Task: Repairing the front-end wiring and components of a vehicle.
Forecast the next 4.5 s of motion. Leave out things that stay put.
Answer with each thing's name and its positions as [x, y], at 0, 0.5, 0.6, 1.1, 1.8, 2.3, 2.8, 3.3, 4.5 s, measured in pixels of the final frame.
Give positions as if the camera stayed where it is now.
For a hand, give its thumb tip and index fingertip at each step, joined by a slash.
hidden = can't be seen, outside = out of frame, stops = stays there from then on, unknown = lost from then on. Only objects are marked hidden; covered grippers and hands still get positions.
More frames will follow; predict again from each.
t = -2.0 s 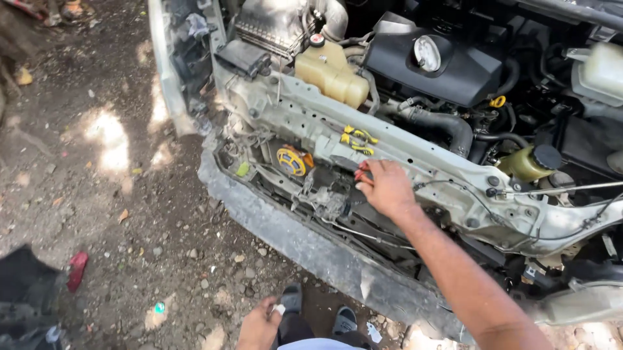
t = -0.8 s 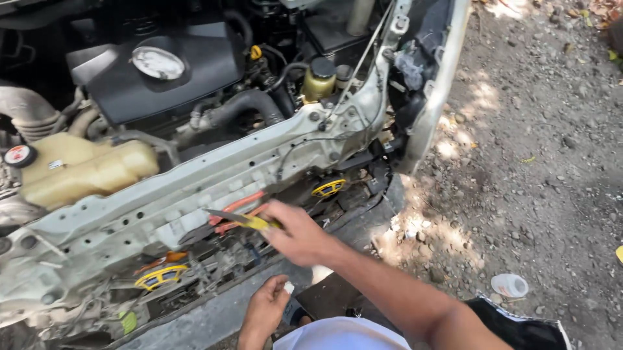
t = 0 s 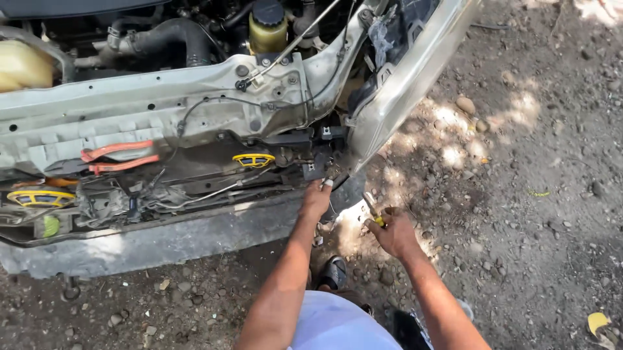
yellow-handled needle-nose pliers: [376, 215] [345, 188] [344, 184] [338, 182] [340, 179] [343, 188] [379, 223] [364, 218] [305, 236]
long, mostly straight scrap of wire: hidden hidden hidden hidden hidden hidden [254, 247] [197, 293] [197, 293]
left hand: [330, 181]/[325, 176] [326, 175]/[330, 182] [327, 177]/[329, 180] [327, 182]/[325, 186] [328, 181]/[326, 187] [329, 189]/[334, 187] [240, 235]/[240, 231] [158, 249]/[169, 254] [204, 253]/[203, 262]
right hand: [367, 222]/[376, 221] [353, 203]/[348, 191] [357, 200]/[350, 187] [341, 191]/[343, 179] [337, 189]/[354, 190] [341, 198]/[345, 199] [378, 234]/[387, 235] [358, 229]/[365, 228] [295, 243]/[307, 245]

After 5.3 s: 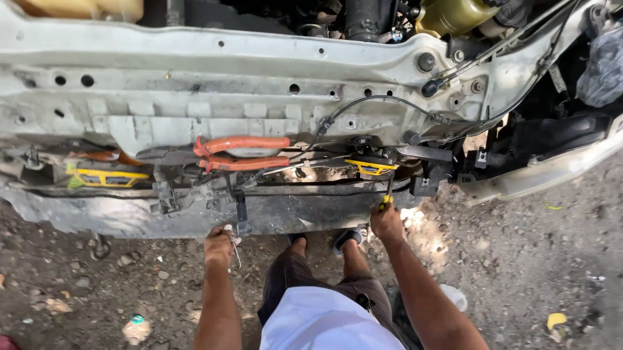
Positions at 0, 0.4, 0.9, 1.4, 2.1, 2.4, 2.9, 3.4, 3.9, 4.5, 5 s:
orange-handled combination pliers: [218, 156] [218, 156] [218, 156] [235, 165] [412, 258] [438, 236] [431, 208] stops
yellow-handled needle-nose pliers: [387, 197] [378, 191] [374, 187] [374, 187] [374, 187] [374, 187] [374, 187] [374, 187] hidden hidden hidden
left hand: [230, 228]/[230, 224] [232, 226]/[231, 222] [228, 223]/[223, 222] [236, 226]/[230, 215] [435, 249]/[437, 241] [445, 216]/[444, 209] [438, 197]/[440, 188] stops
right hand: [373, 207]/[384, 208] [363, 200]/[383, 194] [267, 198]/[257, 156] [279, 186]/[268, 156] [434, 270]/[426, 263] [464, 269]/[481, 245] [435, 231]/[444, 215] [434, 222]/[446, 206] stops

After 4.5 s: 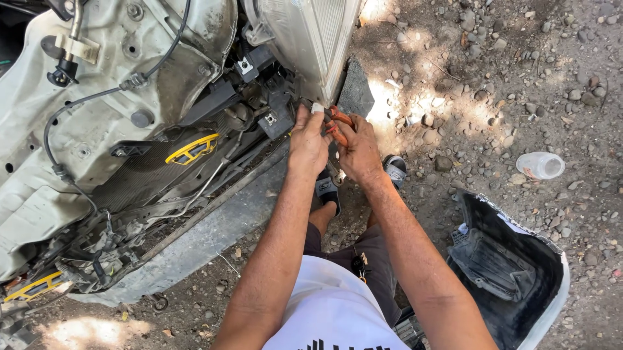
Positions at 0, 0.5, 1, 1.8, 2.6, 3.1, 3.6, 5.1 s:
right hand: [344, 147]/[337, 118] [342, 148]/[333, 121] [333, 146]/[331, 128] [332, 145]/[330, 122] [344, 139]/[332, 126] [336, 145]/[334, 122] [342, 140]/[338, 118] [338, 145]/[332, 130]

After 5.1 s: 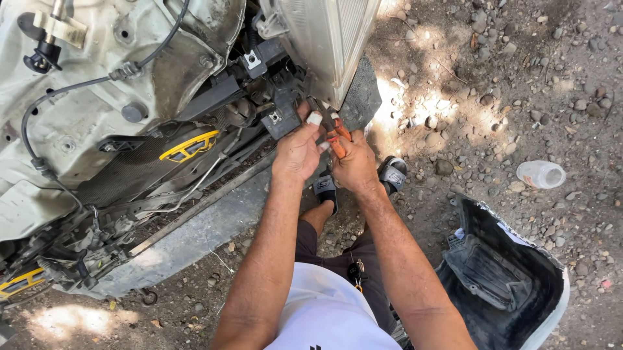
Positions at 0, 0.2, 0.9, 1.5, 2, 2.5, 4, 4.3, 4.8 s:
left hand: [314, 118]/[314, 98] [321, 120]/[322, 104] [319, 120]/[320, 100] [319, 122]/[321, 102] [312, 118]/[311, 96] [314, 116]/[309, 99] [306, 111]/[305, 100] stops
right hand: [335, 151]/[329, 136] [324, 157]/[326, 149] [325, 152]/[329, 137] [325, 150]/[334, 140] [327, 149]/[335, 137] [327, 151]/[336, 143] [329, 155]/[342, 151] [327, 152]/[335, 144] [316, 157]/[317, 142]

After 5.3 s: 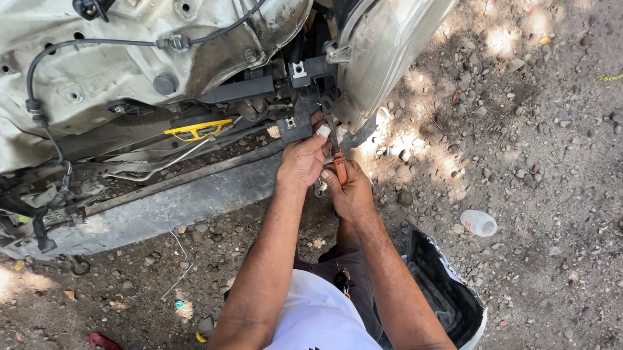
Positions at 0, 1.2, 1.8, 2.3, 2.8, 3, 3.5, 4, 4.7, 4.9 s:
left hand: [324, 131]/[323, 114] [321, 132]/[321, 114] [322, 134]/[318, 119] [322, 138]/[319, 119] [324, 140]/[320, 118] [324, 141]/[320, 119] [330, 144]/[344, 135] [330, 131]/[330, 124] [335, 134]/[336, 129] [335, 135]/[337, 129]
right hand: [323, 174]/[326, 169] [332, 177]/[335, 174] [329, 180]/[327, 174] [327, 182]/[327, 173] [326, 179]/[329, 177] [325, 179]/[331, 180] [339, 175]/[337, 188] [326, 189]/[322, 184] [327, 178]/[327, 179] [327, 184]/[327, 176]

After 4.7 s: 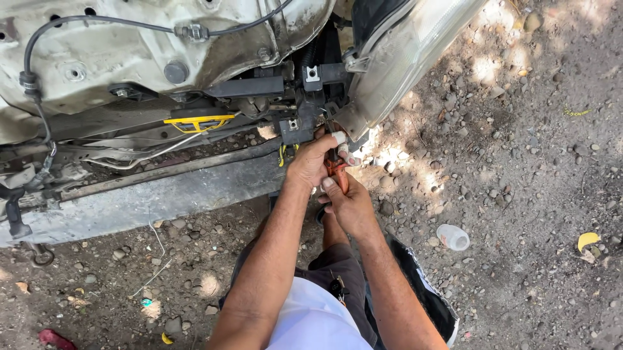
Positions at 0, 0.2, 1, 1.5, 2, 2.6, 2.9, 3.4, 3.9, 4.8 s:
left hand: [337, 138]/[338, 133] [337, 139]/[339, 134] [341, 140]/[342, 127] [330, 142]/[327, 125] [333, 140]/[326, 125] [332, 142]/[329, 126] [328, 142]/[325, 127] [329, 148]/[331, 132] [343, 146]/[344, 147] [346, 157]/[347, 149]
right hand: [326, 182]/[325, 183] [326, 188]/[325, 179] [337, 184]/[333, 179] [339, 181]/[337, 173] [339, 180]/[339, 180] [336, 182]/[335, 184] [338, 177]/[337, 185] [341, 171]/[327, 184] [329, 198]/[327, 186] [337, 210]/[333, 202]

